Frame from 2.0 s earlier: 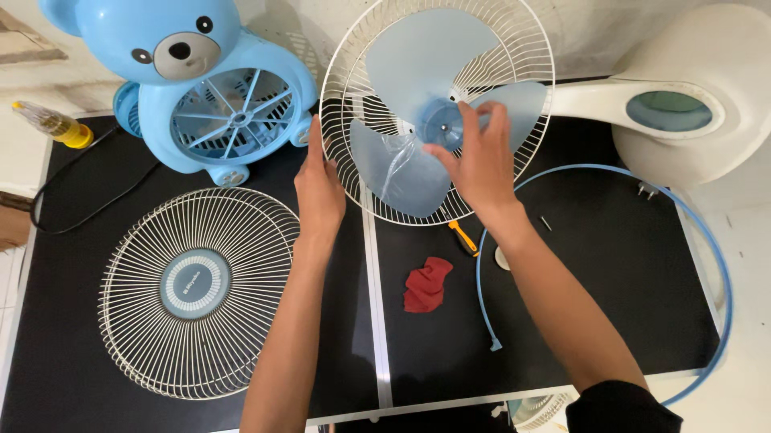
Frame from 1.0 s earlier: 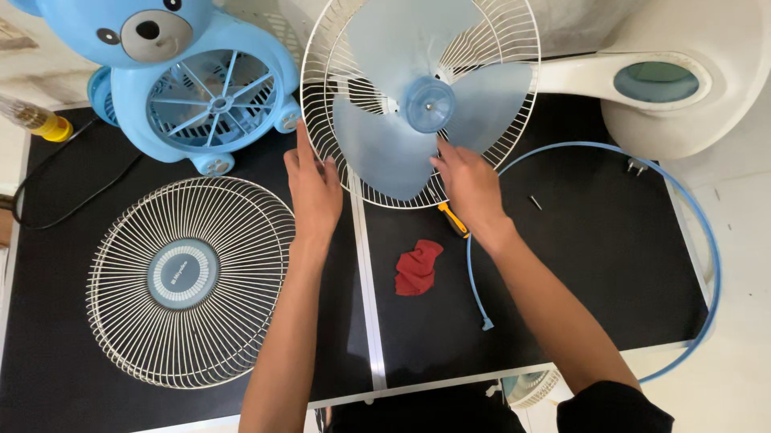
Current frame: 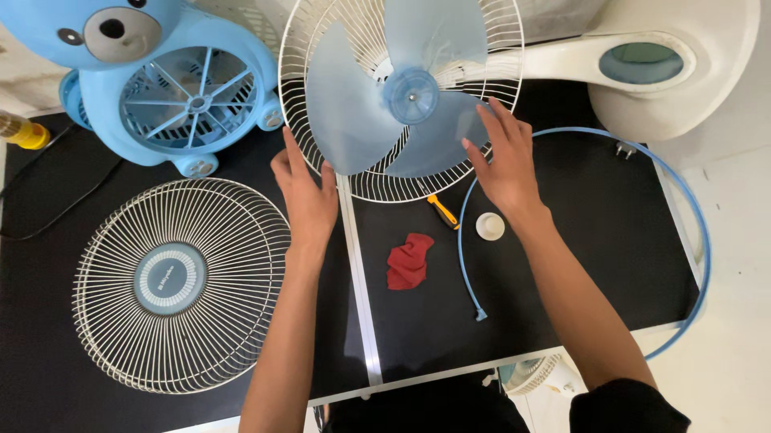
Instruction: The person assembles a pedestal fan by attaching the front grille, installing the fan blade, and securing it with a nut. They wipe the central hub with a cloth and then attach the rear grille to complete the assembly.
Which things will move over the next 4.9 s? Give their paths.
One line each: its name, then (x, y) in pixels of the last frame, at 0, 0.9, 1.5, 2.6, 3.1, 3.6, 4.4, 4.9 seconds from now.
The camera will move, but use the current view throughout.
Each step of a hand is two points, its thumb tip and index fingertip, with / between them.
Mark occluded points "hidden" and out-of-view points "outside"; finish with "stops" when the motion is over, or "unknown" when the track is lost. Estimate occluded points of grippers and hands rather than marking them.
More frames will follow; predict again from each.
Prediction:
white plastic blade nut: (489, 226) (494, 230) (479, 215) (429, 97) (411, 89) stops
left hand: (327, 165)/(282, 127) (384, 185)/(385, 164) (449, 218)/(451, 207) (392, 137)/(387, 117) (402, 130)/(381, 87) (405, 132)/(387, 87) stops
right hand: (467, 146)/(479, 109) (490, 238)/(492, 214) (479, 222)/(480, 201) (431, 112)/(443, 84) (423, 105)/(422, 79) (415, 103)/(420, 79) (408, 110)/(432, 84) (409, 97)/(432, 87)

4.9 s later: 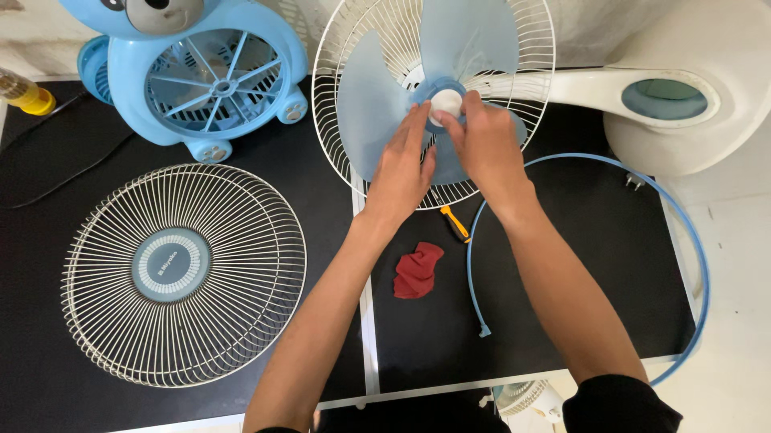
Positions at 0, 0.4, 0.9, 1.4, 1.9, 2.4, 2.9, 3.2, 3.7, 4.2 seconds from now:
left hand: (431, 152)/(425, 102) (427, 146)/(421, 104) (414, 123)/(415, 83) (414, 124)/(428, 83) (428, 110)/(424, 82) (437, 71)/(429, 71) stops
right hand: (437, 113)/(462, 106) (436, 125)/(458, 100) (431, 130)/(468, 105) (436, 116)/(466, 93) stops

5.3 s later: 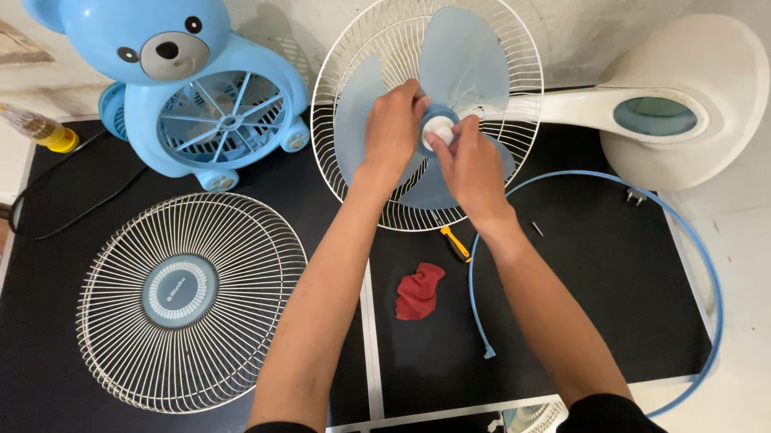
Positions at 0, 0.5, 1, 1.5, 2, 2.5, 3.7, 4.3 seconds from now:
left hand: (426, 100)/(418, 102) (426, 99)/(419, 101) (439, 98)/(434, 97) (359, 128)/(316, 103) (345, 140)/(332, 103) (380, 138)/(363, 130) (383, 207)/(350, 175) (349, 144)/(330, 108)

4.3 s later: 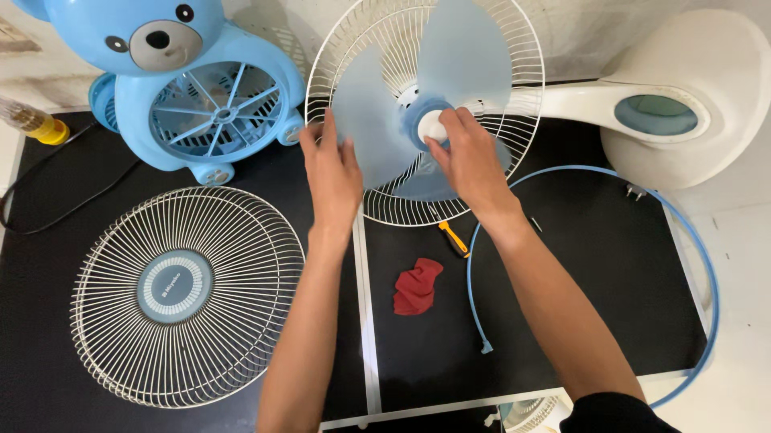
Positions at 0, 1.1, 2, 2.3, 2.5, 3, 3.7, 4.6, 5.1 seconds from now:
left hand: (347, 139)/(328, 102) (401, 108)/(367, 67) (366, 180)/(387, 152) (358, 150)/(321, 116) (360, 160)/(332, 137) (418, 155)/(428, 97) (420, 142)/(434, 92) stops

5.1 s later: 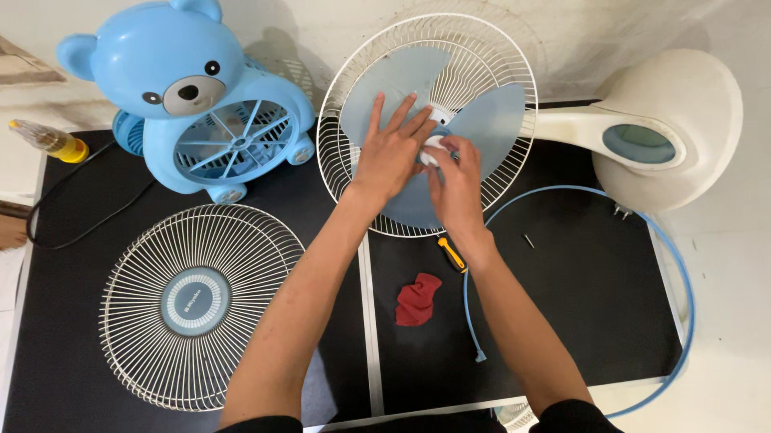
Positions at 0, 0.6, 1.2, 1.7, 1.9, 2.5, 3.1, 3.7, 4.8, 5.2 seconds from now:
right hand: (430, 172)/(429, 151) (430, 168)/(443, 143) (422, 172)/(437, 147) (427, 164)/(444, 155) (429, 155)/(450, 166) (430, 149)/(443, 170) (429, 146)/(439, 168) (426, 158)/(444, 170) stops

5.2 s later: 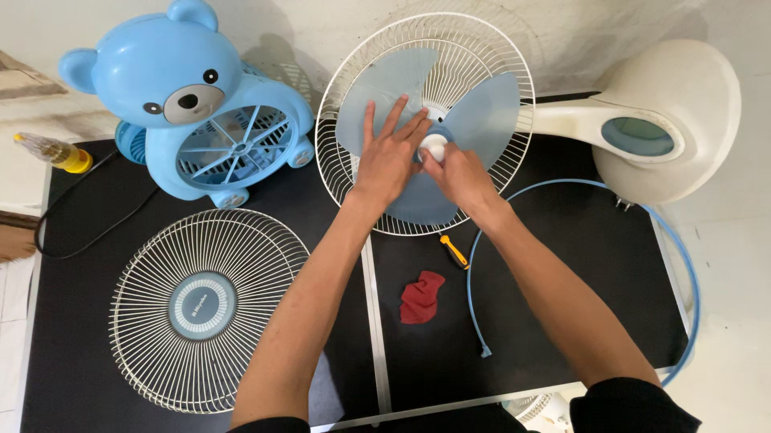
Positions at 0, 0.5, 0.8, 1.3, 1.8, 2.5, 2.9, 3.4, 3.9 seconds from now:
left hand: (417, 166)/(428, 121) (417, 166)/(430, 123) (417, 166)/(430, 124) (418, 169)/(432, 121) (377, 173)/(368, 136) (366, 216)/(323, 187) (364, 231)/(325, 206) stops
right hand: (423, 155)/(444, 164) (422, 158)/(445, 160) (422, 162)/(444, 162) (420, 162)/(446, 160) (481, 142)/(469, 101) (494, 191)/(490, 176) (473, 177)/(452, 136) (491, 176)/(498, 174) (484, 178)/(483, 164)

